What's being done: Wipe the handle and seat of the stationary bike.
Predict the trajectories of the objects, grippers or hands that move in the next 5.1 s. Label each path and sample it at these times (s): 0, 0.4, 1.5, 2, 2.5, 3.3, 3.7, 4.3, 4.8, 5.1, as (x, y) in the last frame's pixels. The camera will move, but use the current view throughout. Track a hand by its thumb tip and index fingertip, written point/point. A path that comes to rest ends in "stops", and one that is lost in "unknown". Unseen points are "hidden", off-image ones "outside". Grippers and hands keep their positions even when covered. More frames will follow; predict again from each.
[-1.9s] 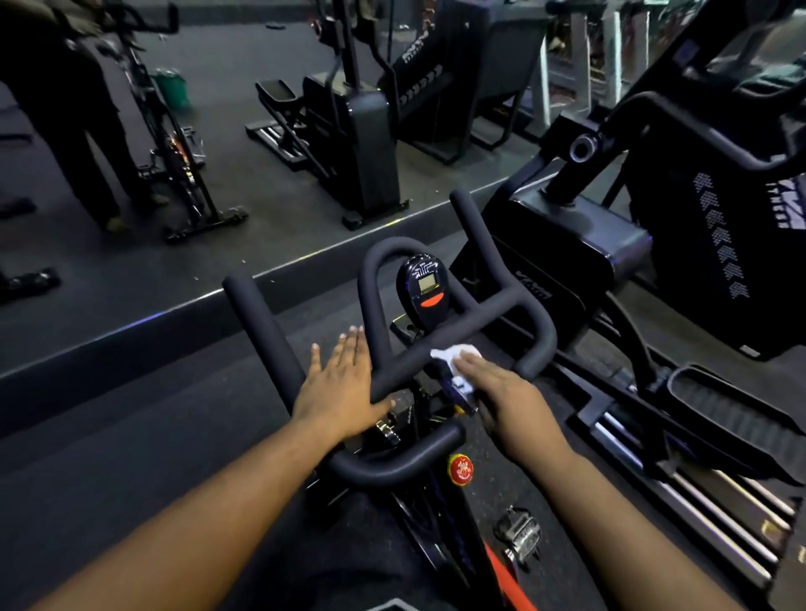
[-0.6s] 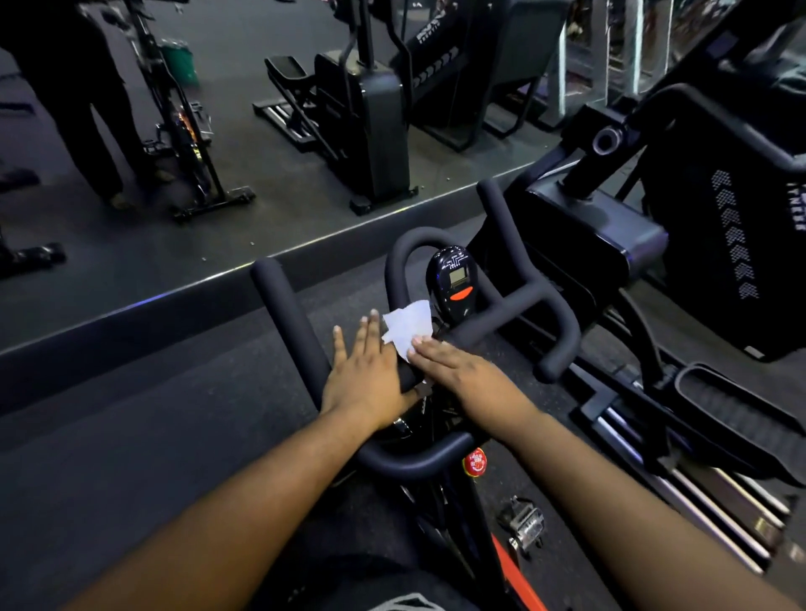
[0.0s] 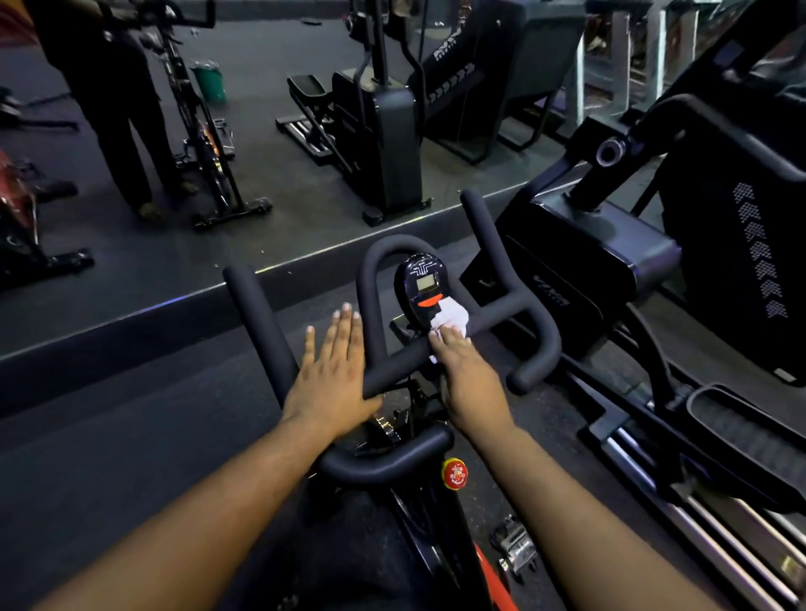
white cleaning wipe: (450, 319) (479, 299) (382, 239) (463, 295) (478, 309) (508, 282) (480, 197) (512, 271) (508, 272) (534, 309)
left hand: (388, 394)/(349, 311) (386, 393)/(352, 313) (417, 369)/(358, 295) (422, 367)/(360, 299) (419, 384)/(389, 312) (504, 339)/(492, 279) (518, 307)/(487, 253) (518, 309)/(490, 254) (518, 309)/(489, 257) (515, 323)/(511, 275)
right hand: (446, 376)/(433, 336) (494, 345)/(473, 305) (424, 245)/(391, 235) (491, 321)/(455, 303) (499, 347)/(466, 321) (537, 317)/(514, 289) (513, 225)/(493, 200) (540, 291)/(513, 282) (531, 308)/(507, 284) (551, 342)/(525, 317)

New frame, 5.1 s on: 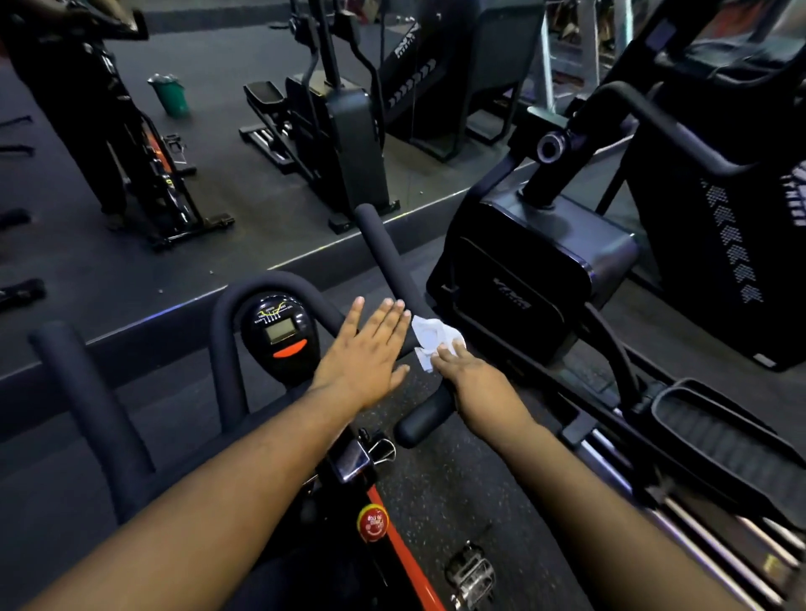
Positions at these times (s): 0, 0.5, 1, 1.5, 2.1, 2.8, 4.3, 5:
white cleaning wipe: (436, 340) (417, 380) (435, 390) (428, 382) (445, 336) (419, 271) (415, 326) (398, 335)
left hand: (411, 359)/(405, 304) (375, 411)/(386, 351) (376, 412)/(384, 351) (396, 391)/(407, 327) (399, 392)/(407, 323) (401, 387)/(406, 321) (395, 390)/(397, 323) (333, 458)/(329, 383)
right hand: (455, 378)/(428, 349) (440, 420)/(421, 386) (430, 421)/(434, 398) (381, 441)/(429, 379) (418, 345)/(448, 316) (422, 266)/(417, 262) (431, 341)/(411, 318) (411, 355)/(393, 328)

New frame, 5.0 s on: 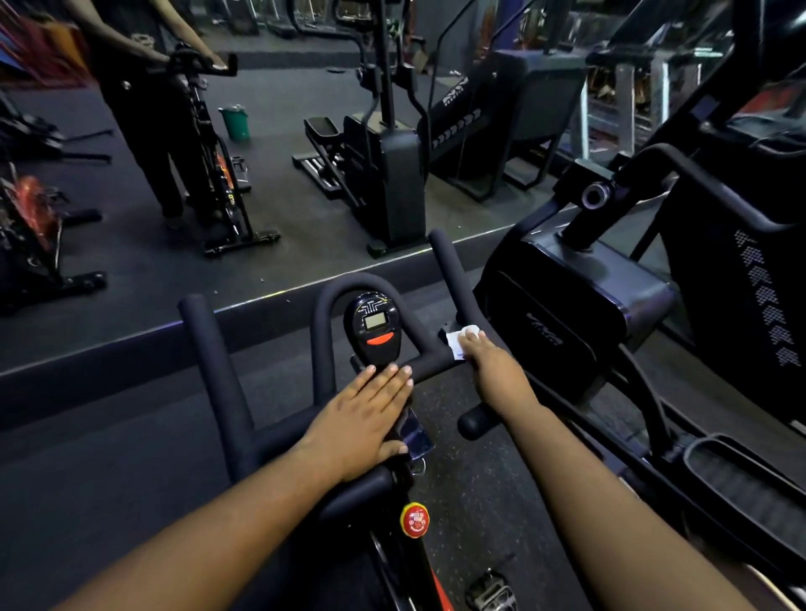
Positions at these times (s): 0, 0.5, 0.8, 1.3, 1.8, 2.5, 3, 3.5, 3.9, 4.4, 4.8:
white cleaning wipe: (462, 341) (414, 357) (388, 374) (283, 462) (269, 464) (338, 427) (361, 411) (393, 283) (370, 328) (359, 321) (367, 297)
left hand: (406, 438)/(406, 373) (334, 466)/(322, 398) (314, 476)/(303, 405) (274, 473)/(280, 459) (232, 428)/(232, 461) (321, 417)/(322, 419) (343, 404)/(351, 382) (361, 351)/(343, 298) (364, 389)/(340, 321) (362, 394)/(340, 323) (366, 385)/(339, 320)
right hand: (474, 360)/(457, 335) (424, 386)/(405, 363) (389, 416)/(365, 382) (294, 460)/(295, 432) (314, 470)/(301, 485) (350, 422)/(358, 416) (372, 396)/(368, 378) (404, 307)/(400, 279) (351, 388)/(357, 329) (327, 390)/(344, 323) (335, 328)/(367, 284)

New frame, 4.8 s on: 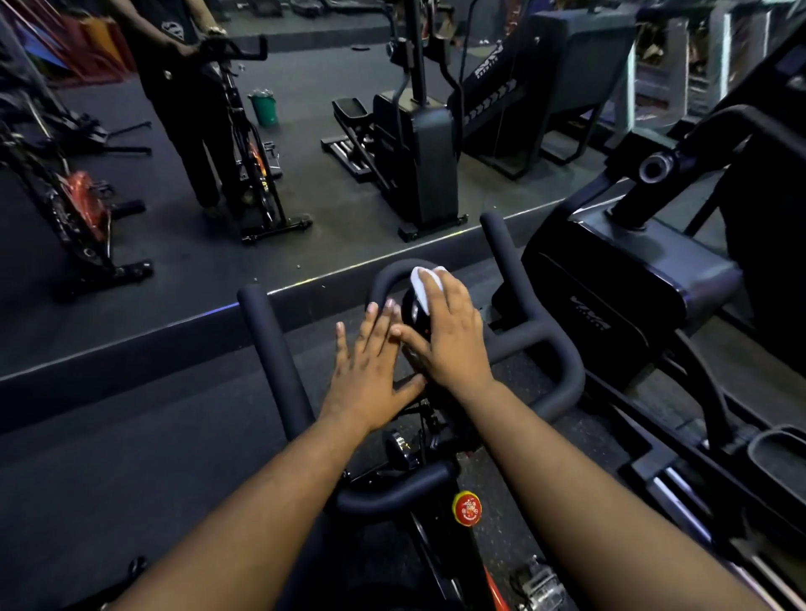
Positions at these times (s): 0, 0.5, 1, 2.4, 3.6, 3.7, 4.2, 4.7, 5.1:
white cleaning wipe: (426, 286) (431, 326) (452, 328) (473, 502) (466, 494) (467, 495) (485, 434) (466, 407) (479, 418)
left hand: (424, 377)/(395, 310) (424, 375)/(393, 309) (424, 373)/(390, 307) (440, 521)/(455, 469) (432, 531)/(454, 479) (432, 529)/(453, 478) (441, 525)/(444, 461) (456, 520)/(446, 454) (474, 526)/(449, 441)
right hand: (394, 319)/(424, 272) (411, 403)/(419, 333) (434, 347)/(463, 308) (461, 533)/(471, 494) (464, 522)/(466, 485) (466, 521)/(468, 485) (486, 454)/(483, 435) (460, 434)/(457, 401) (470, 427)/(471, 401)

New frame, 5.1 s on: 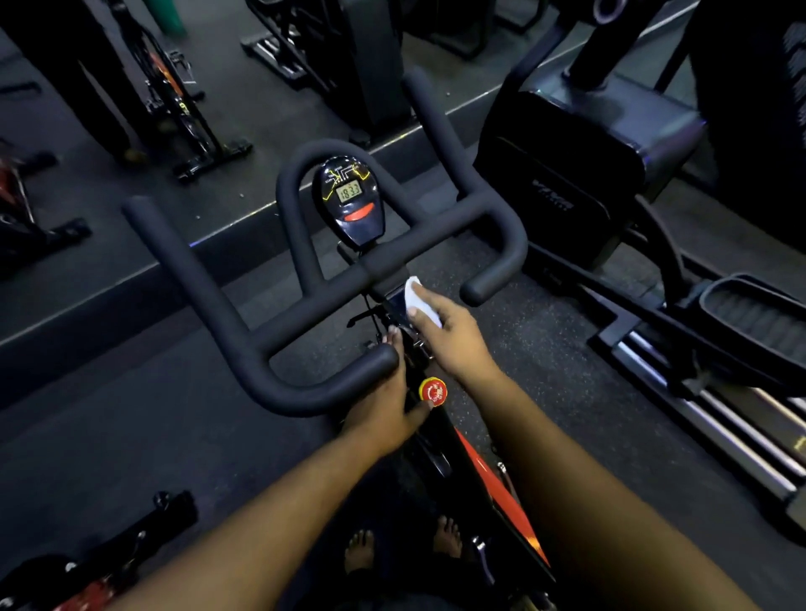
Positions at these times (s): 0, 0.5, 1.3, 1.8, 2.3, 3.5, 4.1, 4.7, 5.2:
white cleaning wipe: (419, 301) (414, 311) (448, 434) (486, 571) outside (566, 580) (562, 585) (560, 585) (574, 584)
left hand: (430, 401)/(391, 329) (433, 400)/(394, 328) (439, 430)/(449, 441) (461, 554)/(464, 554) (522, 598)/(532, 601) (524, 569)/(534, 548) (531, 565)/(545, 551) (533, 559)/(547, 543) (532, 574)/(552, 557)
right hand: (409, 311)/(410, 287) (425, 347)/(405, 312) (450, 453)/(481, 420) (492, 573)/(496, 579) outside (557, 598)/(564, 576) (596, 606)/(577, 582) (577, 588)/(563, 578) (540, 590)/(546, 571)

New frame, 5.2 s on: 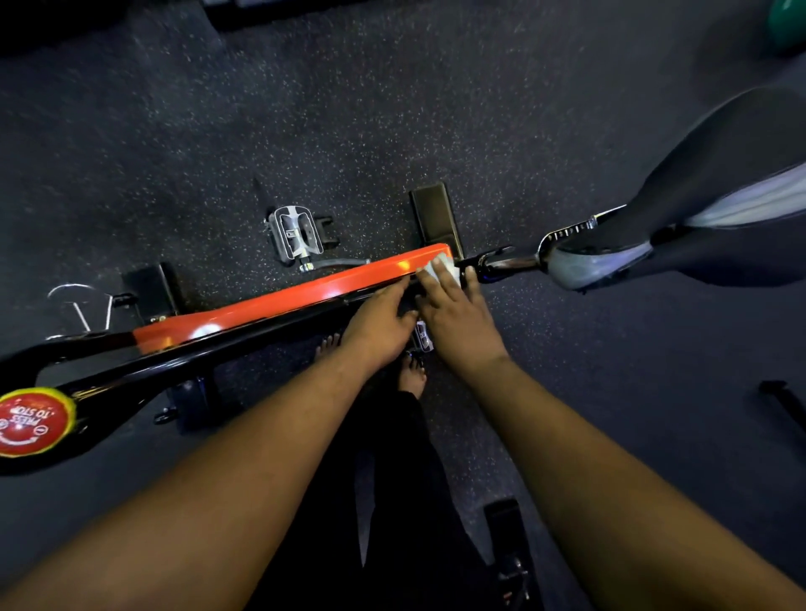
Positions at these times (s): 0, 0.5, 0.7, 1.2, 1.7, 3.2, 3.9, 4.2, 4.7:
white cleaning wipe: (441, 268) (515, 370) (621, 435) outside outside outside outside outside outside
left hand: (413, 315)/(409, 276) (510, 385)/(496, 357) (598, 430)/(577, 429) outside outside outside outside outside outside
right hand: (431, 315)/(419, 291) (527, 375)/(523, 365) (640, 433)/(627, 415) outside outside outside outside outside outside

